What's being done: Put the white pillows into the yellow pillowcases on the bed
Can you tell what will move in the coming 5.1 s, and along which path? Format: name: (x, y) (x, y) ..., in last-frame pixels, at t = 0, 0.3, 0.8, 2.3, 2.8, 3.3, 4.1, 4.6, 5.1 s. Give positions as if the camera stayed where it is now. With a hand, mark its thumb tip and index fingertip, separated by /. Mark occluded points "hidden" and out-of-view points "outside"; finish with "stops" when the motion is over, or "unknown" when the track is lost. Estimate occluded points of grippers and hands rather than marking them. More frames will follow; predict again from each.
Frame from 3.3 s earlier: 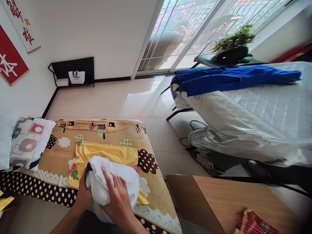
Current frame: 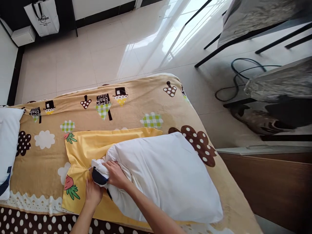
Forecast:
white pillow: (161, 177) (158, 176) (159, 176) (157, 175) (152, 175) (148, 171) (143, 181) (144, 190) (134, 190)
yellow pillowcase: (100, 158) (94, 158) (94, 155) (96, 150) (91, 151) (88, 157) (89, 155) (87, 158) (78, 172)
right hand: (105, 177)/(101, 166) (105, 178)/(100, 168) (97, 172)/(95, 169) (110, 179)/(108, 161) (106, 169)/(102, 161) (119, 200)/(103, 190) (101, 200)/(97, 199) (97, 184)/(95, 184) (94, 209)/(87, 196)

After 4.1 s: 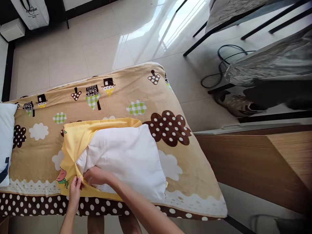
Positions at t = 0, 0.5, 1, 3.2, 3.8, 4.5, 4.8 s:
white pillow: (124, 159) (125, 166) (117, 167) (118, 164) (117, 166) (115, 167) (115, 167)
yellow pillowcase: (82, 144) (80, 148) (71, 160) (78, 157) (76, 159) (74, 164) (75, 163)
left hand: (81, 177)/(81, 182) (86, 178)/(86, 184) (75, 196)/(73, 199) (67, 172)/(65, 173) (57, 194)/(59, 191) (56, 190)/(57, 194) (55, 178)/(57, 176)
right hand: (89, 177)/(85, 177) (85, 165)/(85, 165) (83, 184)/(77, 175) (100, 172)/(101, 156) (103, 173)/(102, 158) (100, 174)/(98, 160) (92, 181)/(87, 166)

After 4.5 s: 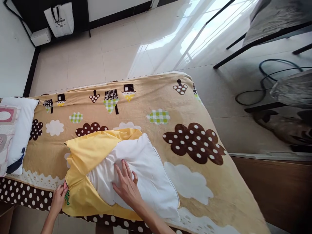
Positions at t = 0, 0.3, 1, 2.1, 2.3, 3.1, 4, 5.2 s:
white pillow: (134, 174) (133, 175) (134, 174) (137, 186) (136, 185) (146, 191) (133, 189) (173, 215)
yellow pillowcase: (88, 164) (88, 164) hidden (98, 154) (101, 153) (138, 146) (138, 146) (161, 171)
left hand: (68, 187)/(68, 191) (68, 175)/(69, 174) unknown
right hand: (116, 180)/(115, 164) (106, 186)/(102, 169) (106, 182)/(102, 167) (119, 166)/(119, 156) (166, 192)/(174, 185) (173, 205)/(187, 203) (118, 191)/(137, 172) (177, 226)/(170, 185)

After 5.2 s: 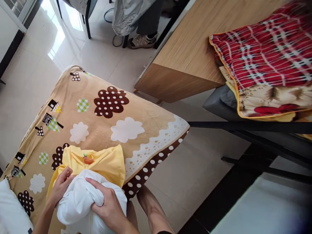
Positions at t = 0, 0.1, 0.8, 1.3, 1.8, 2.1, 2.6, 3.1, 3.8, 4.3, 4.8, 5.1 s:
white pillow: (90, 200) (86, 215) outside hidden hidden hidden hidden outside outside hidden outside outside
yellow pillowcase: (88, 166) (80, 170) outside hidden hidden hidden hidden outside hidden hidden hidden hidden
left hand: (74, 176)/(72, 179) (62, 192)/(63, 194) outside unknown
right hand: (95, 205)/(84, 179) (91, 220)/(77, 188) outside unknown

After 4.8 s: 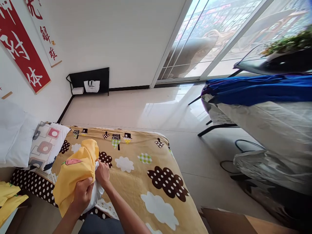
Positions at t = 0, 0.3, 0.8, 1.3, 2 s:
white pillow: (94, 189) (88, 189) (94, 199) (109, 177) (111, 174)
yellow pillowcase: (77, 172) (78, 164) (92, 173) (103, 177) (104, 177)
left hand: (92, 182)/(93, 187) (74, 174)/(75, 175) (87, 174)/(86, 178) (103, 163)/(105, 162) (100, 159)/(101, 159)
right hand: (94, 165)/(94, 165) (98, 182)/(94, 170) (104, 193)/(104, 194) (120, 175)/(120, 177) (124, 176)/(124, 177)

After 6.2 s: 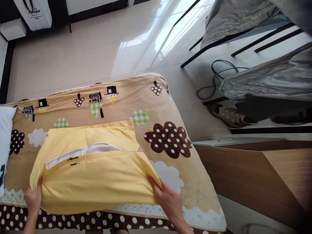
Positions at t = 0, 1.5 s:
white pillow: (90, 155) (92, 173)
yellow pillowcase: (93, 169) (104, 178)
left hand: (43, 179)/(39, 190) (113, 168)/(113, 165)
right hand: (144, 179)/(146, 182) (133, 154)/(127, 147)

